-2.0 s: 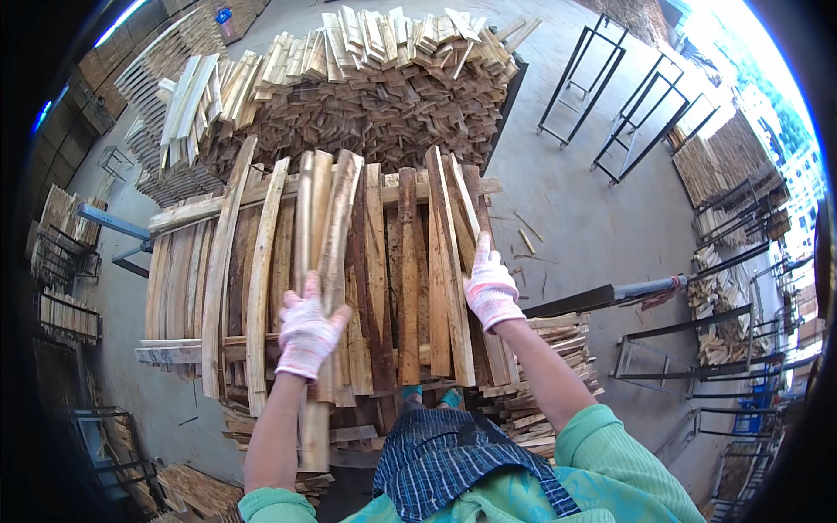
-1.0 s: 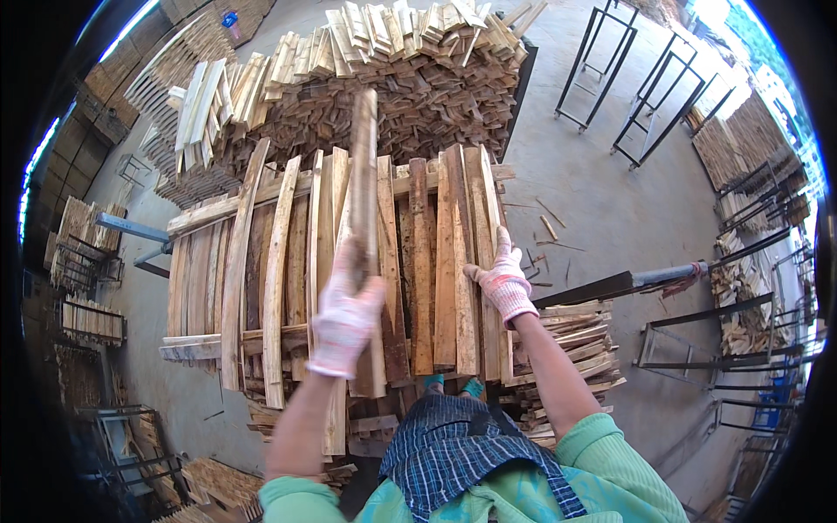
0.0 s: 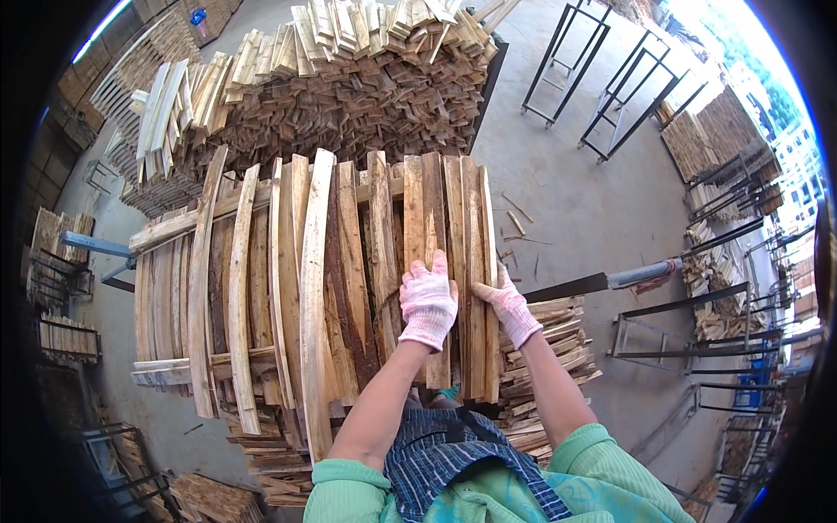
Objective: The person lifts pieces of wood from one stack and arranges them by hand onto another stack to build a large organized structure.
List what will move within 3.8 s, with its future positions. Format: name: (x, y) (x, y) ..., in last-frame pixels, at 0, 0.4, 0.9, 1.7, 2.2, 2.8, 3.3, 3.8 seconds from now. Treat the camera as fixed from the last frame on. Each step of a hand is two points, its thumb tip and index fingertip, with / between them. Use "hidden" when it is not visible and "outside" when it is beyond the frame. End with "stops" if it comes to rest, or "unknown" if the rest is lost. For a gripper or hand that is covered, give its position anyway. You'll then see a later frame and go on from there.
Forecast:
long cream wooden slat: (311, 298) (311, 298) (311, 298) (311, 298) (311, 298) (332, 315) (266, 331) (236, 307)
pale flat wooden slat: (492, 277) (489, 276) (474, 271) (432, 263) (473, 263) (442, 266) stops
orange slat with dark tip: (416, 264) (411, 266) (411, 269) (406, 271) (384, 274) stops
left hand: (452, 285)/(436, 251) (424, 287)/(412, 257) (417, 298)/(410, 275) (413, 312)/(406, 282) (358, 298)/(349, 284) (349, 341)/(329, 309) (285, 380)/(270, 346) (256, 326)/(240, 303)
right hand: (471, 285)/(487, 260) (465, 280)/(485, 253) (447, 274)/(470, 242) (409, 264)/(430, 223) (458, 246)/(479, 220) (390, 262)/(389, 242) (326, 259)/(343, 233) (300, 280)/(307, 243)

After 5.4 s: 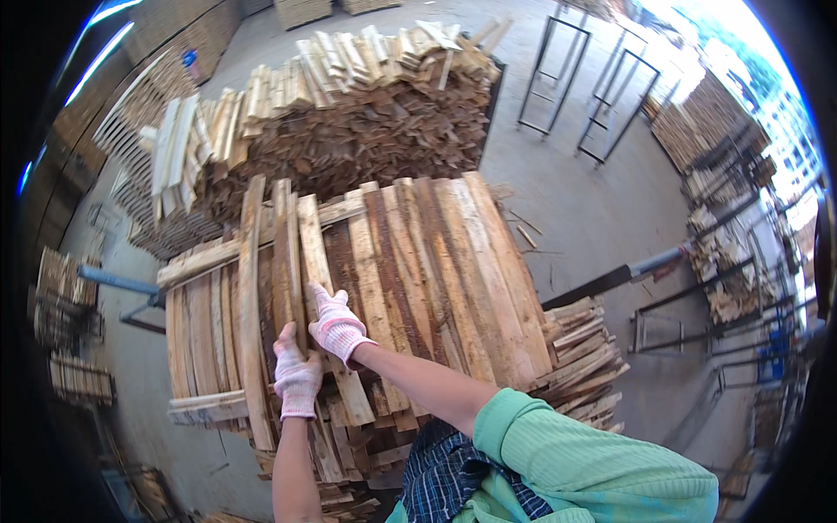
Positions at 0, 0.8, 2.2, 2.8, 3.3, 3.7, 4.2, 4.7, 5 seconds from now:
light wooden slat: (324, 307) (377, 295) hidden hidden hidden hidden hidden hidden hidden
long brown wooden slat: hidden hidden (580, 361) (580, 361) (576, 361) (577, 365) (613, 373) (637, 254) (525, 307)
short pale wooden slat: hidden hidden (578, 372) (581, 365) (575, 363) (567, 373) (585, 388) (586, 232) (480, 278)
left hand: (309, 353)/(288, 322) (452, 337)/(440, 294) (494, 278)/(479, 248) (492, 275)/(480, 248) (491, 273)/(481, 247) (485, 274)/(477, 249) (476, 276)/(469, 251) (473, 259)/(470, 243) (459, 275)/(465, 278)
right hand: (314, 324)/(316, 286) (504, 271)/(492, 251) (553, 382)/(560, 392) (559, 373)/(573, 382) (528, 373)/(540, 388) (534, 377)/(540, 392) (559, 396)/(561, 394) (574, 346)/(582, 306) (504, 357)/(511, 321)

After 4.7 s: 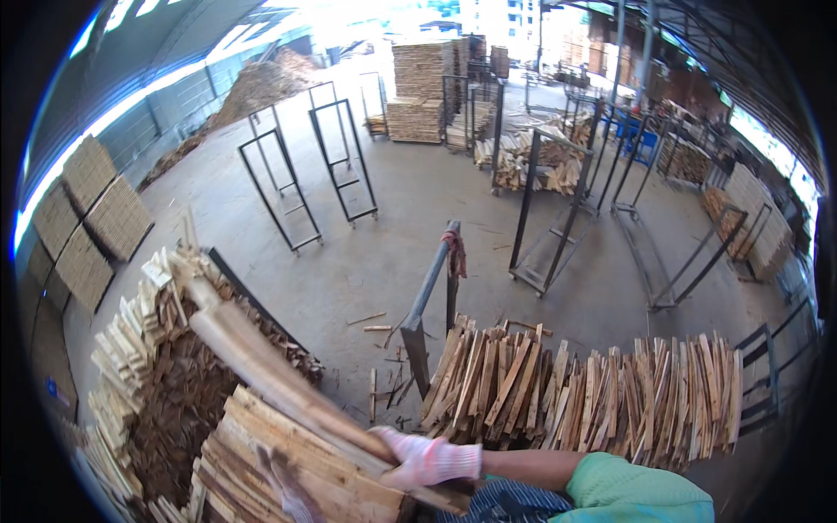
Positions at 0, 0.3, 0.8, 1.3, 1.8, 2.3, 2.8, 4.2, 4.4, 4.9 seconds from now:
long brown wooden slat: (307, 405) (282, 518) outside outside outside outside outside outside outside (260, 508)
short pale wooden slat: (303, 386) (280, 487) (301, 447) (254, 437) hidden hidden hidden hidden hidden hidden
left hand: (272, 472)/(267, 456) (268, 497)/(281, 489) outside outside/(263, 521) unknown
right hand: (378, 485)/(367, 436) outside/(338, 489) (361, 471)/(348, 431) (321, 482)/(307, 453) outside/(248, 506) outside/(227, 516) outside outside outside/(194, 522) (277, 503)/(250, 503)

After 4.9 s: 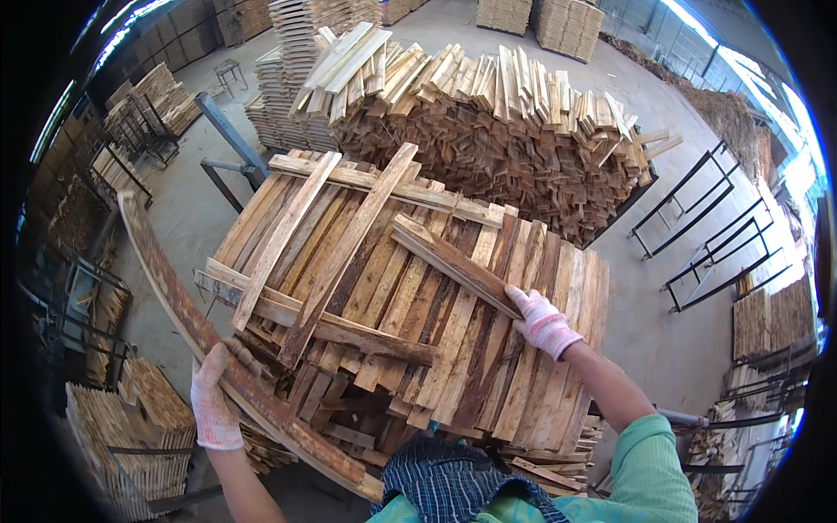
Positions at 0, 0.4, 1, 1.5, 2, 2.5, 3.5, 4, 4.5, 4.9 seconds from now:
long cream wooden slat: (220, 373) (218, 401) (303, 453) (420, 427) (433, 433) (451, 443) (454, 392) (450, 400) (463, 390) (465, 387)
long brown wooden slat: (504, 298) (502, 242) stops
left hand: (217, 349)/(229, 342) (220, 393)/(230, 390) (282, 452)/(294, 437) (425, 423)/(436, 418) (443, 427)/(449, 422) (465, 439)/(477, 440) (369, 390)/(361, 385) (341, 366)/(335, 357) (345, 365)/(324, 358) (341, 356)/(338, 359)
right hand: (518, 321)/(509, 288) (519, 256)/(493, 236) (515, 250)/(486, 231) (521, 265)/(498, 245) (583, 334)/(605, 320) (581, 331)/(603, 316) (501, 420)/(492, 391) (483, 417)/(465, 393) (514, 419)/(496, 399) (523, 417)/(504, 399)

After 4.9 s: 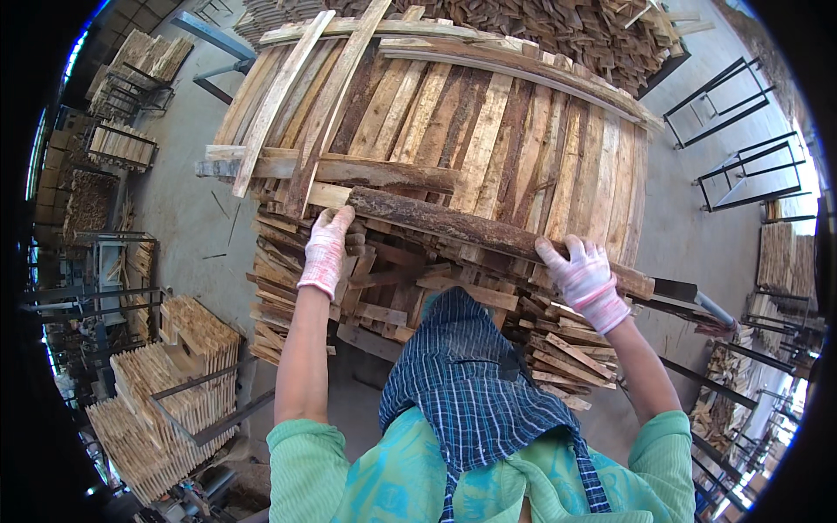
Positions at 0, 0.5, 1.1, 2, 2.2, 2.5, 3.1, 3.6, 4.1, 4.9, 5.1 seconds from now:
long tan wooden slat: (330, 98) (330, 98) (330, 98) (330, 98) (330, 98) (330, 98) (392, 74) (516, 133) (510, 125) stops
long cream wooden slat: (494, 234) (494, 236) (497, 247) (497, 247) (497, 247) (497, 247) (497, 247) (497, 247) (564, 262) (614, 270) (614, 270)
short pale wooden slat: (277, 98) (277, 98) (277, 98) (277, 98) (277, 98) (288, 81) (246, 89) (253, 83) (255, 76) stops
gray-ended wooden slat: (324, 170) (324, 170) (300, 171) (325, 175) (327, 171) (330, 175) (330, 175) (330, 175) (330, 175) hidden hidden
left hand: (350, 204)/(348, 211) (256, 180)/(258, 174) (226, 165)/(245, 146) (241, 156)/(251, 144) (251, 125)/(261, 101) (296, 102)/(290, 71) (250, 116)/(247, 85) (247, 106)/(247, 78) (536, 209)/(555, 177) (508, 188)/(524, 168) (508, 186)/(524, 168)
right hand: (563, 270)/(540, 244) (476, 230)/(477, 201) (353, 193)/(356, 153) (358, 191)/(351, 151) (349, 176)/(352, 140) (315, 128)/(333, 92) (382, 119)/(401, 71) (488, 157)/(508, 127) (639, 267)/(660, 268) (561, 384)/(567, 379) (540, 393)/(544, 389)

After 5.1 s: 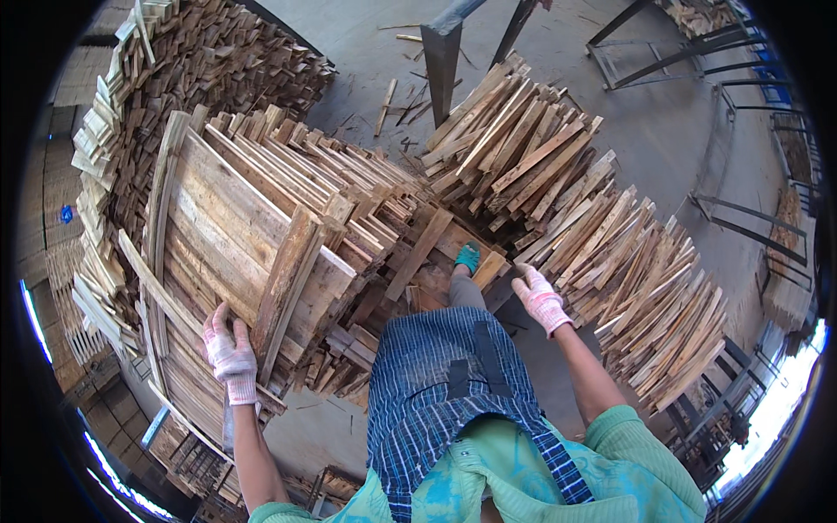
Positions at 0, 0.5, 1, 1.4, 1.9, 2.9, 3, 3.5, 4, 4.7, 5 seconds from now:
bundle of wooden slats: hidden hidden hidden hidden (550, 168) (550, 168) (550, 168) (548, 168) (549, 168) (551, 175) (542, 195)
left hand: (237, 322)/(223, 304) (237, 322)/(225, 304) (236, 322)/(223, 304) (236, 320)/(223, 302) (369, 308)/(378, 283) (513, 202)/(514, 174) (516, 196)/(513, 167) (519, 190)/(498, 172) (518, 189)/(502, 175) (515, 208)/(505, 206) (508, 227)/(493, 224)
right hand: (515, 281)/(519, 265) (498, 280)/(501, 264) (500, 281)/(502, 267) (506, 285)/(509, 271) (510, 285)/(515, 275) (543, 229)/(552, 231) (549, 217)/(561, 221) (537, 199)/(542, 212) (543, 202)/(537, 203) (536, 225)/(527, 229) (538, 233)/(527, 237)

